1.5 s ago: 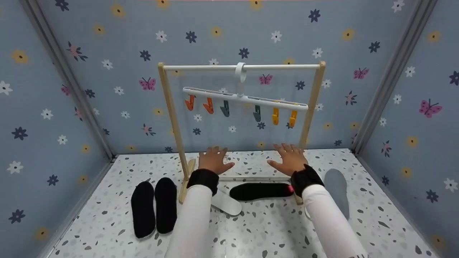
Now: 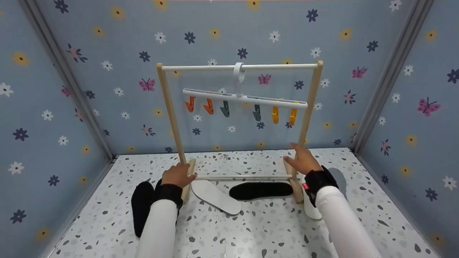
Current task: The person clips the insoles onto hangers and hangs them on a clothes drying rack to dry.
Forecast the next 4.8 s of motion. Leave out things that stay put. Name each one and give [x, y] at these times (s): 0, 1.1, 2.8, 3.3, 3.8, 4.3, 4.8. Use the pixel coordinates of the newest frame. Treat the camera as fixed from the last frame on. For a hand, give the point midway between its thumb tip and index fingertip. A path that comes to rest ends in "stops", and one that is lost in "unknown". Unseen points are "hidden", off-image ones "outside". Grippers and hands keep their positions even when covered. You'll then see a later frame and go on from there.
black insole: [141, 206] [141, 206] [146, 203] [144, 201] [141, 199] [160, 189] [174, 187]
left hand: [187, 169] [141, 187] [132, 205] unknown
right hand: [283, 147] [289, 115] [286, 110] [287, 111] stops

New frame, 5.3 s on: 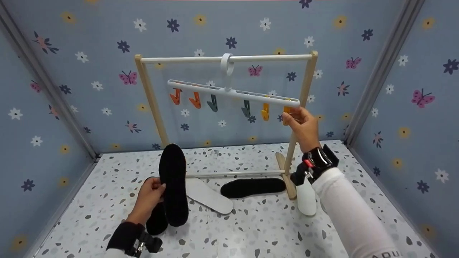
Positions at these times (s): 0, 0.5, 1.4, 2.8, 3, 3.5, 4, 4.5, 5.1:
black insole: [174, 185] [191, 181] [230, 176] [258, 176] [261, 176] [268, 173] [270, 170] [272, 167] [274, 165]
left hand: [160, 179] [177, 176] [216, 169] [245, 168] [248, 168] [253, 165] [255, 163] [256, 160] [258, 158]

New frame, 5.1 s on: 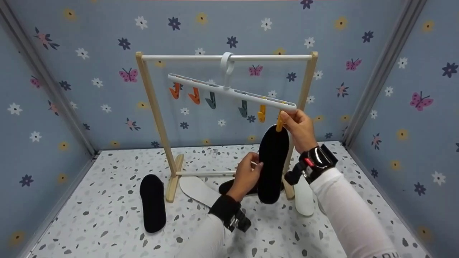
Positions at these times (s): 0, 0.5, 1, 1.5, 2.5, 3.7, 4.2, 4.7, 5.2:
black insole: [273, 164] [272, 161] [272, 153] stops
left hand: [257, 158] [257, 157] [251, 159] [238, 162] [195, 173] [154, 176] [141, 182] [138, 188] [139, 190]
right hand: [277, 110] [277, 109] [276, 109] [275, 109] [277, 108] [284, 114] [289, 122] [278, 129] [264, 128]

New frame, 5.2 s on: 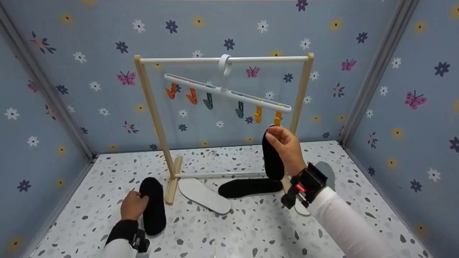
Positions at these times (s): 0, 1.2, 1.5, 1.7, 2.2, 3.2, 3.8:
right hand: [262, 129] [254, 128] [253, 127] [255, 125] [253, 121] [252, 114] [253, 113]

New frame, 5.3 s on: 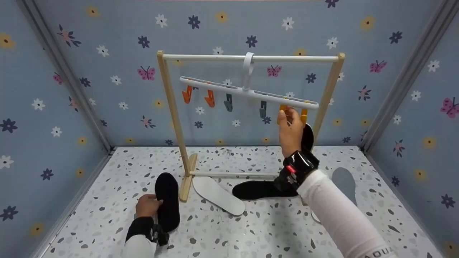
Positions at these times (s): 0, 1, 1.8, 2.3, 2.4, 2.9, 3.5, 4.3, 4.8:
black insole: [168, 202] [167, 201] [193, 192] [214, 187] [219, 186] [242, 179] [257, 171] [265, 168] [267, 167]
left hand: [154, 195] [155, 195] [179, 185] [201, 180] [207, 179] [229, 171] [243, 163] [251, 161] [253, 160]

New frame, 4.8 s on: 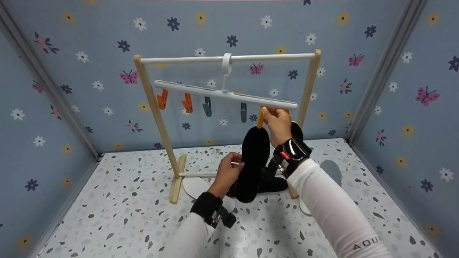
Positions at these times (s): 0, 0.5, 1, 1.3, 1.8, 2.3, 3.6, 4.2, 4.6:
black insole: [252, 164] [256, 162] [258, 160] [259, 161] [260, 161] [260, 161] [261, 151] stops
white hanger with colored clips: [225, 95] [229, 94] [231, 94] [231, 94] [232, 94] [232, 94] [235, 92] stops
left hand: [239, 158] [241, 156] [244, 155] [245, 155] [245, 155] [246, 155] [218, 163] [188, 173] [182, 181]
right hand: [257, 105] [260, 105] [261, 105] [262, 106] [263, 106] [262, 107] [263, 108] [263, 109] [264, 112]

